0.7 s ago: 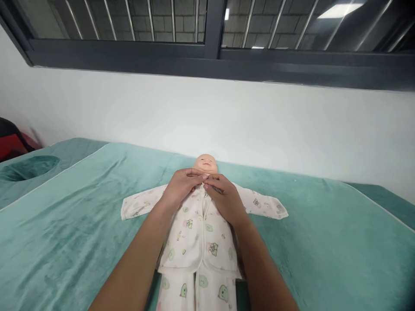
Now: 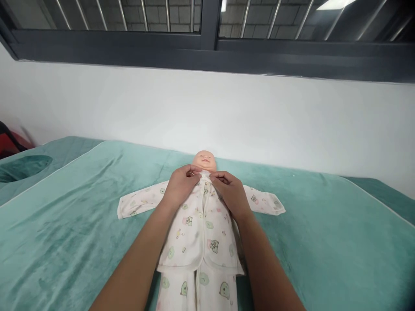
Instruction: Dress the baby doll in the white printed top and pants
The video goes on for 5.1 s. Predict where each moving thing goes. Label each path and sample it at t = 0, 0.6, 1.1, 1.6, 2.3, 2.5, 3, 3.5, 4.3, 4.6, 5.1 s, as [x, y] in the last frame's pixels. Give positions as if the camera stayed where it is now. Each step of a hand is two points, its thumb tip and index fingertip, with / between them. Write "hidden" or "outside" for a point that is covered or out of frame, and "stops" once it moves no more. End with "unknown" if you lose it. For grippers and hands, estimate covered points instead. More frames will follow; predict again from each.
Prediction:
left hand: [201, 176]/[203, 173] [201, 184]/[205, 183] [202, 191]/[200, 196] [205, 189]/[205, 193] [204, 191]/[203, 193] [203, 190]/[202, 191] [199, 193]/[204, 187] [196, 186]/[208, 174] [195, 185]/[206, 176] [195, 185]/[206, 176] [194, 188]/[205, 180]
right hand: [213, 178]/[212, 180] [201, 206]/[214, 200] [212, 195]/[215, 202] [210, 195]/[208, 197] [212, 193]/[207, 195] [208, 199]/[207, 194] [209, 197]/[208, 196] [214, 192]/[208, 182] [207, 191]/[202, 181] [207, 188]/[204, 177] [208, 188]/[204, 178]

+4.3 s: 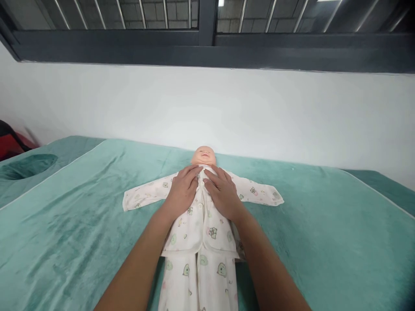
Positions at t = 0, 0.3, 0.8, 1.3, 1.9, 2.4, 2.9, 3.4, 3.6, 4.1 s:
right hand: [206, 183]/[201, 174] [206, 180]/[203, 170] [207, 180]/[203, 171] [210, 179]/[206, 174] [205, 180]/[202, 174] [206, 181]/[206, 171] [208, 167]/[202, 168] [206, 168]/[204, 171] [203, 165]/[203, 168] [213, 167]/[209, 165]

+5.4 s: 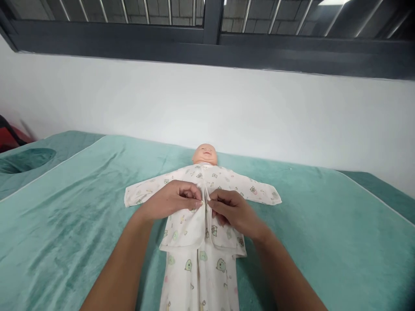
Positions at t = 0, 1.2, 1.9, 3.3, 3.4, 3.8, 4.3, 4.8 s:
left hand: [203, 203]/[199, 206] [209, 200]/[202, 198] [196, 207]/[203, 197] [200, 181]/[201, 184] [197, 178]/[200, 178] [176, 191]/[187, 184] [137, 209]/[137, 203] [131, 195]/[129, 186]
right hand: [211, 202]/[219, 212] [210, 209]/[209, 204] [208, 207]/[209, 202] [213, 192]/[214, 201] [216, 192]/[216, 197] [218, 207]/[211, 203] [268, 201]/[267, 190] [277, 199]/[274, 191]

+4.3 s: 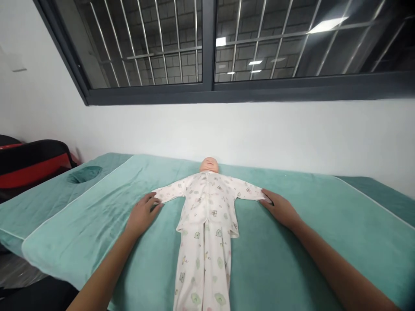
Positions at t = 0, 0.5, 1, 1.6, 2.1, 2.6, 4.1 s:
white printed baby top: [208, 200] [209, 201] [209, 200] [208, 201] [207, 201] [217, 188] [217, 188]
left hand: [161, 204]/[160, 202] [157, 195]/[155, 189] [152, 193]/[156, 186] [165, 194]/[168, 185] [171, 193]/[168, 182] [172, 192]/[169, 183] [160, 190]/[163, 186]
right hand: [261, 201]/[261, 192] [267, 198]/[266, 193] [274, 200]/[270, 193] [240, 214]/[241, 202] [230, 234]/[229, 240] [247, 213]/[248, 217] [241, 277]/[244, 292]

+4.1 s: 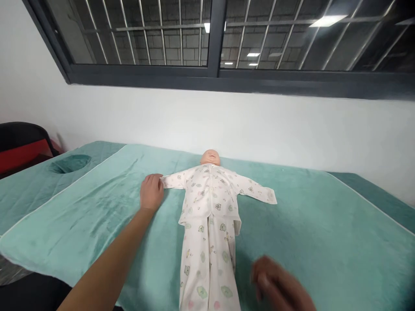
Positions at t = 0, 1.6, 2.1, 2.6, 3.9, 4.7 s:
white printed baby top: [210, 193] [210, 193] [210, 193] [210, 193] [210, 193] [220, 183]
crumpled white garment bundle: hidden outside hidden hidden [293, 218] [293, 218]
right hand: [253, 269]/[254, 283] [265, 202]/[262, 203] [265, 202]/[262, 202] [235, 197]/[233, 181] [255, 176]/[254, 175] [222, 157]/[224, 162]

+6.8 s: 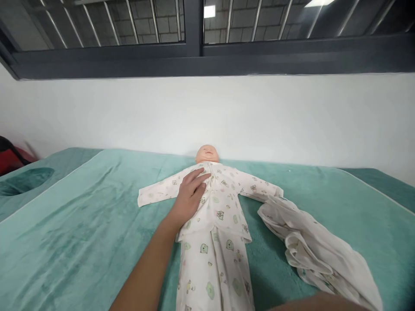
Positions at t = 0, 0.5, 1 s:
left hand: [203, 183]/[211, 175] [203, 184]/[212, 178] [202, 188]/[212, 188]

